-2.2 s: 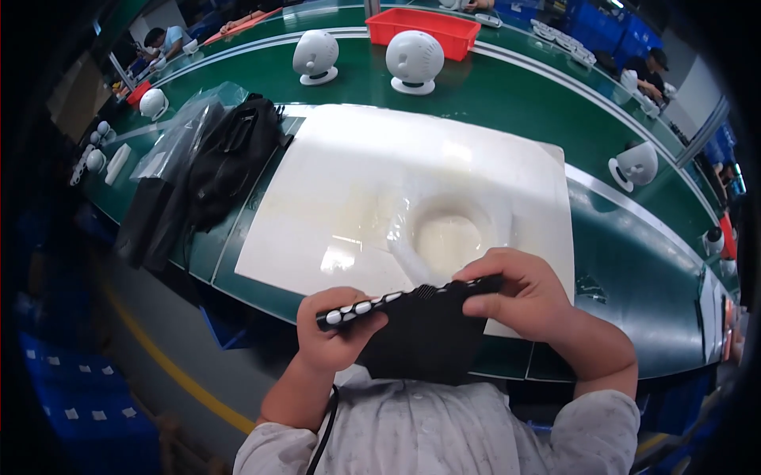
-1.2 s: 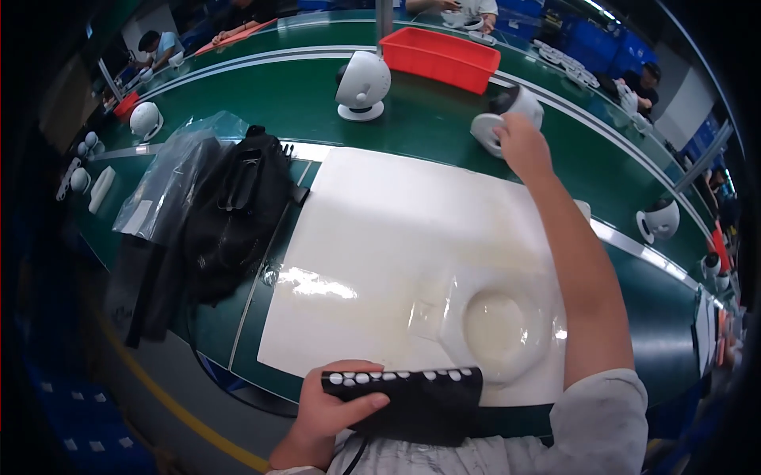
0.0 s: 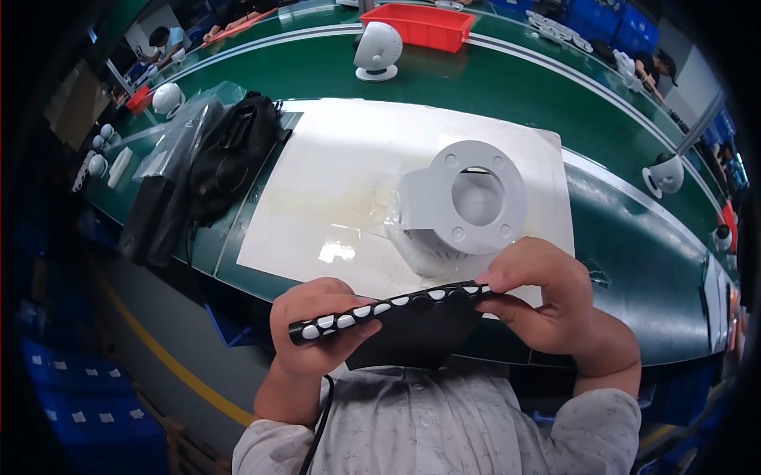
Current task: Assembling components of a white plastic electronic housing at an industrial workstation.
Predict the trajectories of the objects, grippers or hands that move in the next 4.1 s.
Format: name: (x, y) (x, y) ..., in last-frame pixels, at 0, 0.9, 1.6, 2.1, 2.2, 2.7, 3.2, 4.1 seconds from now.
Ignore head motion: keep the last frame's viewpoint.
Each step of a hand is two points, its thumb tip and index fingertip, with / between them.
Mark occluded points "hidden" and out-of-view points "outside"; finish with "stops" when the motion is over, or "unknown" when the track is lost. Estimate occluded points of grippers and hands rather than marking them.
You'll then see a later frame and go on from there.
black sheet of adhesive pads: (404, 323) (422, 321) (451, 299) (455, 306) (453, 305) (458, 307) stops
left hand: (381, 322)/(367, 301) (400, 324)/(394, 305) (429, 292)/(432, 269) (430, 309)/(436, 285) (430, 308)/(436, 284) (430, 306)/(439, 284) (429, 307)/(436, 284) (434, 311)/(440, 286)
right hand: (485, 308)/(499, 285) (478, 309)/(490, 278) (518, 167)/(516, 89) (532, 154)/(562, 67) (532, 164)/(567, 80) (521, 181)/(556, 92) (519, 196)/(543, 110) (488, 231)/(493, 223)

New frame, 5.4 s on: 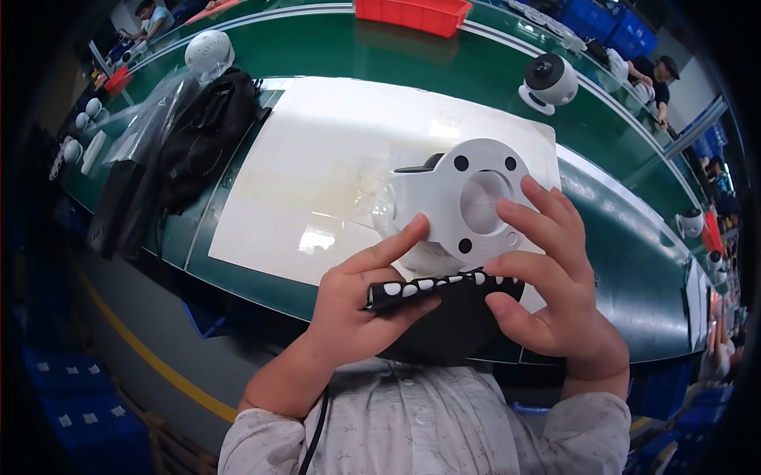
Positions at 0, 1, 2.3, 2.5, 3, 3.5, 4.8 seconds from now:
black sheet of adhesive pads: (446, 311) (452, 308) (403, 324) (405, 322) (424, 306) (419, 325) (392, 291)
white round fan housing: (458, 204) (469, 204) (539, 54) (564, 90) stops
white round fan housing: (548, 82) (548, 82) (548, 82) (548, 82) (601, 115) (445, 206) (420, 173)
left hand: (426, 304)/(424, 287) (425, 303)/(404, 299) (376, 331)/(363, 313) (379, 330)/(364, 313) (393, 308)/(386, 294) (394, 326)/(383, 316) (365, 308)/(342, 294)
right hand: (497, 292)/(498, 270) (526, 249)/(528, 238) (508, 116)/(511, 115) (560, 124)/(575, 121) (608, 131)/(618, 129) (502, 158)/(500, 129) (458, 265)/(461, 258)

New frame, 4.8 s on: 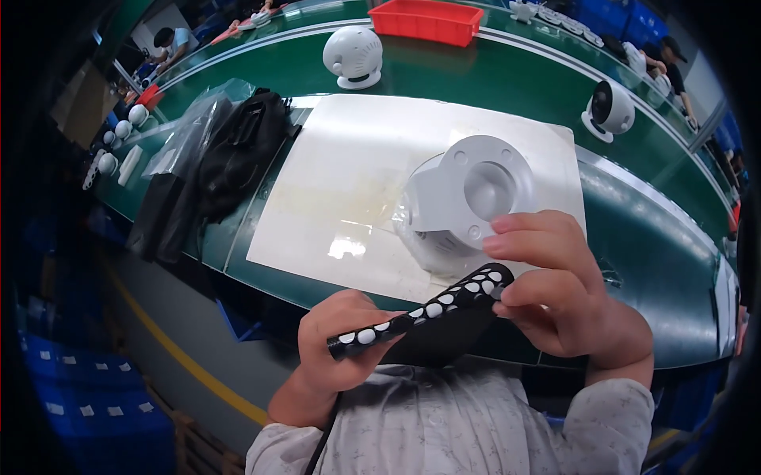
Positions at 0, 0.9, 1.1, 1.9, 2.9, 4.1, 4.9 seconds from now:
black sheet of adhesive pads: (434, 321) (430, 280) (462, 271) (492, 271) (495, 268) (486, 260) (481, 247)
white round fan housing: (466, 202) (466, 202) (466, 202) (473, 189) (471, 183) (472, 170) (470, 165)
left hand: (405, 336)/(382, 321) (407, 301)/(391, 285) (429, 299)/(419, 280) (463, 280)/(466, 261) (467, 272)/(469, 248) (464, 258)/(463, 240) (459, 251)/(461, 229)
right hand: (502, 294)/(506, 289) (495, 278)/(497, 204) (520, 238)/(548, 138) (531, 153)/(527, 91) (503, 168)/(488, 118) (508, 197)/(507, 189) (517, 230)/(519, 220)

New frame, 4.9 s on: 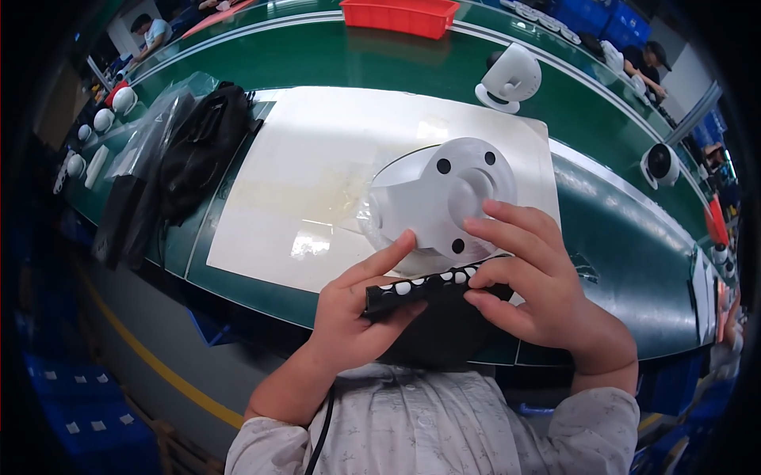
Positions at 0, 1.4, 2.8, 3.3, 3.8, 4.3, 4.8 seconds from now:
black sheet of adhesive pads: (440, 311) (448, 301) (346, 272) (368, 272) (346, 263) (347, 262) (331, 259)
white round fan housing: (442, 199) (452, 197) (493, 72) stops
white round fan housing: (510, 77) (510, 77) (555, 103) (389, 190) (392, 175) stops
left hand: (415, 308)/(418, 285) (407, 310)/(405, 287) (315, 267)/(312, 242) (340, 280)/(325, 263) (335, 272)/(323, 263) (347, 264)/(336, 262) (332, 259)/(319, 258)
right hand: (489, 293)/(493, 288) (505, 216)/(486, 192) (536, 116)/(541, 111) (409, 147)/(406, 137) (379, 236)/(369, 213) (366, 248)/(362, 241) (358, 235)/(333, 223)

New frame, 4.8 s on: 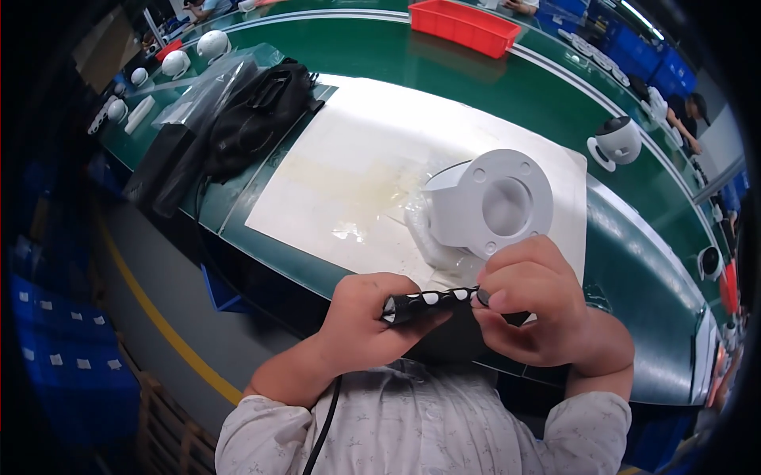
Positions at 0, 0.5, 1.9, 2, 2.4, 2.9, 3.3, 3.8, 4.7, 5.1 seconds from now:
black sheet of adhesive pads: (446, 321) (436, 312) (488, 307) (490, 308) (487, 306) (491, 301) (493, 302) (496, 298) (498, 295) (498, 290)
white round fan housing: (485, 211) (485, 211) (492, 212) (495, 213) (492, 213) (496, 205) (499, 203) (502, 200) (505, 199) (509, 191)
left hand: (434, 312)/(419, 308) (432, 314)/(424, 305) (459, 308)/(457, 289) (462, 308)/(462, 288) (460, 303)/(460, 286) (466, 298)/(468, 278) (470, 296)/(473, 273) (476, 293)/(477, 269) (481, 290)/(483, 270) (479, 290)/(483, 275)
right hand: (488, 302)/(495, 298) (459, 304)/(476, 274) (542, 192)/(559, 132) (529, 186)/(547, 124) (529, 201)/(522, 155) (537, 244)/(539, 239) (542, 266)/(538, 244) (540, 250)/(538, 238) (550, 267)/(545, 246) (508, 275)/(509, 255)

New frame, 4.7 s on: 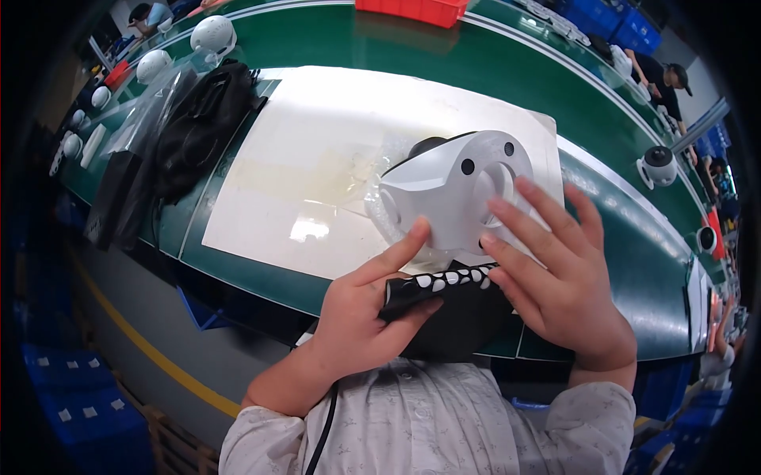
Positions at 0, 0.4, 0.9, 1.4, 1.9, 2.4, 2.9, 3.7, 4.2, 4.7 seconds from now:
black sheet of adhesive pads: (449, 309) (445, 308) (459, 299) (461, 297) (461, 296) (449, 295) (393, 274) (423, 303) (426, 250) (431, 249)
white round fan housing: (452, 196) (453, 187) (470, 189) (477, 187) (481, 190) (514, 178) (605, 105) (625, 125) stops
left hand: (430, 304)/(429, 282) (427, 304)/(430, 288) (428, 300)/(426, 283) (426, 297)/(428, 279) (424, 296)/(425, 261) (408, 291)/(405, 257) (369, 265)/(357, 219) (398, 303)/(412, 272) (399, 225)/(402, 200) (396, 222)/(394, 198)
right hand: (509, 274)/(501, 252) (454, 294)/(452, 273) (528, 217)/(534, 209) (528, 221)/(532, 218) (544, 232)/(536, 217) (494, 207)/(476, 186) (567, 121)/(569, 112) (551, 154)/(556, 146) (520, 193)/(510, 183) (470, 258)/(471, 201)

